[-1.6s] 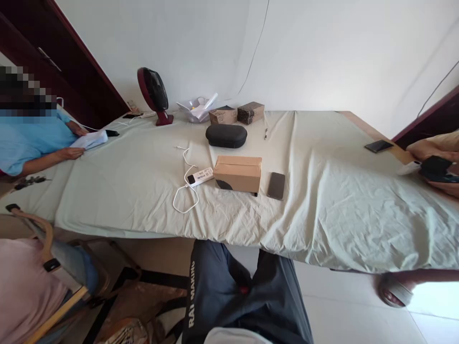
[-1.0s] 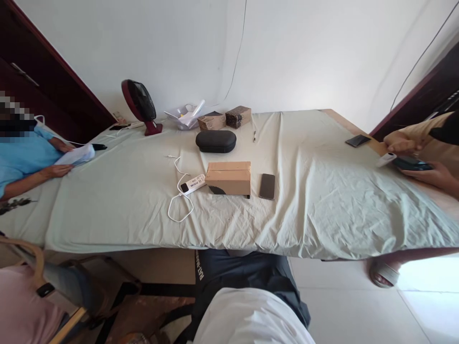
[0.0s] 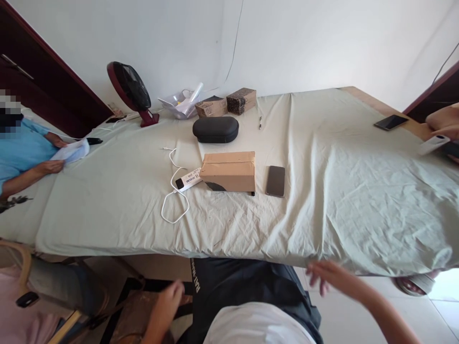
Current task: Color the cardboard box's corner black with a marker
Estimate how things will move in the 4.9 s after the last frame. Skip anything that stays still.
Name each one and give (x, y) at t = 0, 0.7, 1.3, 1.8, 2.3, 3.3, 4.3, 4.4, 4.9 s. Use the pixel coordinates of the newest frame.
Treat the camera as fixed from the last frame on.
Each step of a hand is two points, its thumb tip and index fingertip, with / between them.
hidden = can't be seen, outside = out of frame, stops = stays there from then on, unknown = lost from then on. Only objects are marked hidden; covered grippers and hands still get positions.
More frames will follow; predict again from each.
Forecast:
cardboard box with black-colored corner: (228, 171) (232, 164) (232, 173) (234, 189) (235, 201) (250, 205) (233, 205) (237, 199) (239, 193)
left hand: (187, 261)/(183, 272) (195, 191)/(194, 171) (196, 197)/(193, 182) (185, 208)/(192, 188) (207, 222)/(193, 192) (226, 237)/(207, 203) (204, 222)/(192, 204) (207, 223)/(195, 207) (207, 220)/(200, 213)
right hand: (297, 252)/(301, 268) (254, 184)/(260, 159) (259, 198)/(269, 165) (265, 207)/(271, 176) (268, 214)/(268, 186) (278, 243)/(295, 187) (272, 234)/(269, 185) (280, 207)/(271, 180) (269, 192)/(262, 191)

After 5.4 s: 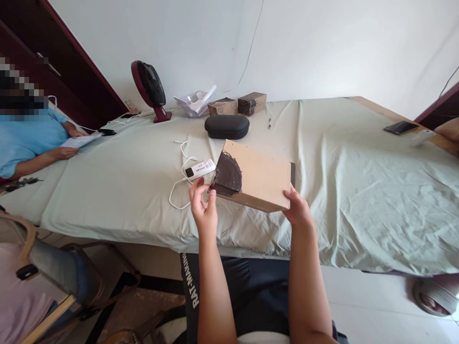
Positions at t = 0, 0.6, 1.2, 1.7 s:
cardboard box with black-colored corner: (252, 177) (249, 188) (250, 192) (249, 192)
left hand: (213, 190)/(210, 188) (218, 191)/(207, 184) (228, 203)/(221, 188) (232, 204)/(226, 192)
right hand: (283, 191)/(274, 174) (294, 202)/(296, 171) (284, 211)/(276, 183) (286, 210)/(275, 184)

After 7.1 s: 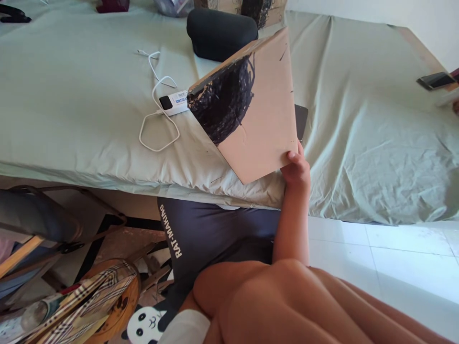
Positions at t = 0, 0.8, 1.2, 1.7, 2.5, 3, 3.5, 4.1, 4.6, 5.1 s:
cardboard box with black-colored corner: (247, 105) (242, 111) (253, 103) (201, 102) (206, 100) (213, 97) (237, 91) (238, 87) (239, 84) (216, 79)
black marker: hidden hidden hidden (270, 110) (300, 101) (298, 111) (291, 96) (299, 92) (305, 95) (285, 124)
right hand: (287, 151)/(282, 131) (285, 138)/(277, 120) (292, 139)/(280, 120) (263, 132)/(265, 122) (287, 122)/(284, 126) (280, 118)/(279, 119) (288, 111)/(285, 105) (289, 97)/(288, 101) (291, 99)/(286, 97) (258, 108)/(263, 110)

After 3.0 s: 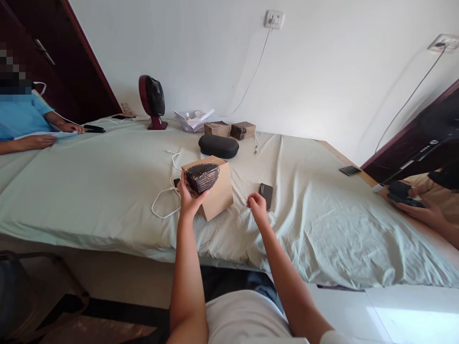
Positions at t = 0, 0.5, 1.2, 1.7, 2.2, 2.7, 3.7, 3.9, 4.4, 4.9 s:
cardboard box with black-colored corner: (209, 185) (223, 180) (224, 179) (224, 177) (212, 176) (211, 168) (216, 174) (213, 175) (214, 178) (216, 181)
black marker: (261, 192) (258, 181) (260, 182) (263, 184) (245, 207) (228, 188) (246, 178) (247, 175) (246, 172) (254, 168)
left hand: (208, 191)/(182, 173) (217, 200)/(202, 183) unknown
right hand: (250, 196)/(250, 196) (257, 190)/(256, 185) (254, 184)/(255, 185) (255, 186)/(253, 183) (232, 197)/(234, 199) (217, 176)/(216, 177) (229, 171)/(229, 174) (232, 170)/(232, 173) (232, 168)/(234, 171) (239, 161)/(242, 166)

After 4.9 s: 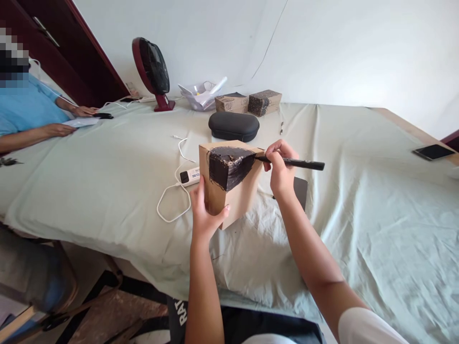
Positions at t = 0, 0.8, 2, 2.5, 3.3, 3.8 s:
cardboard box with black-colored corner: (229, 180) (226, 178) (221, 173) stops
black marker: (290, 162) (286, 163) (303, 197) (315, 188) (282, 191) (282, 192)
left hand: (228, 205)/(200, 176) (222, 212)/(197, 183) (254, 212)/(260, 207) (272, 203)/(274, 199) stops
right hand: (265, 151)/(269, 159) (262, 162)/(265, 169) (285, 191)/(289, 190) (296, 189)/(294, 189) (275, 198)/(280, 204) (275, 195)/(278, 199)

